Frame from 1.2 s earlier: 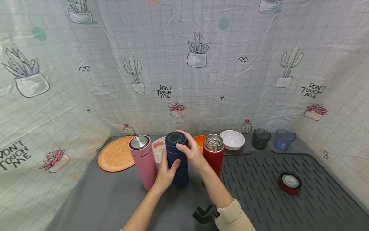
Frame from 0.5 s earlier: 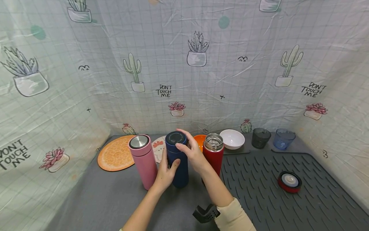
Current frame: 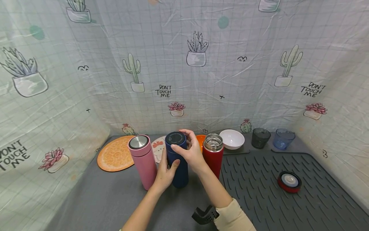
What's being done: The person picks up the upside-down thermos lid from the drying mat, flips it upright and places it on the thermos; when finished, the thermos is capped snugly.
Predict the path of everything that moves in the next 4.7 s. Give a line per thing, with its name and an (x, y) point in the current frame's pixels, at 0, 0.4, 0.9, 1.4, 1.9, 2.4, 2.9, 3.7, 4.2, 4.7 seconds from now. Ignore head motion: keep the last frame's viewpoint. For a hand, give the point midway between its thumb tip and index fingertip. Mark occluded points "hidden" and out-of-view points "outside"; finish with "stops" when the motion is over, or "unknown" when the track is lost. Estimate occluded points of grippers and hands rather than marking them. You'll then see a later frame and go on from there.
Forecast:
red thermos lid with steel top: (289, 182) (289, 182) (289, 182) (289, 182) (289, 182) (289, 182) (289, 182) (289, 181) (268, 176) (227, 184)
left hand: (174, 150) (174, 150) (174, 150) (175, 151) (173, 153) (167, 163) (183, 183) (191, 188) (190, 186) (192, 184)
right hand: (175, 138) (174, 139) (173, 140) (173, 141) (174, 138) (190, 158) (246, 173) (288, 180) (265, 175) (223, 185)

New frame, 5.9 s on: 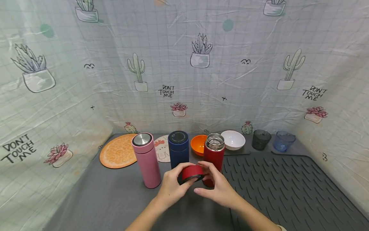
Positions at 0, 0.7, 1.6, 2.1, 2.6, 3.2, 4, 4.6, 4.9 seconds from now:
red thermos lid with steel top: (192, 174) (200, 178) (221, 134) (215, 138) stops
left hand: (194, 174) (200, 179) (208, 151) (210, 155) stops
right hand: (195, 176) (197, 177) (220, 133) (215, 137) (213, 136) (216, 134) stops

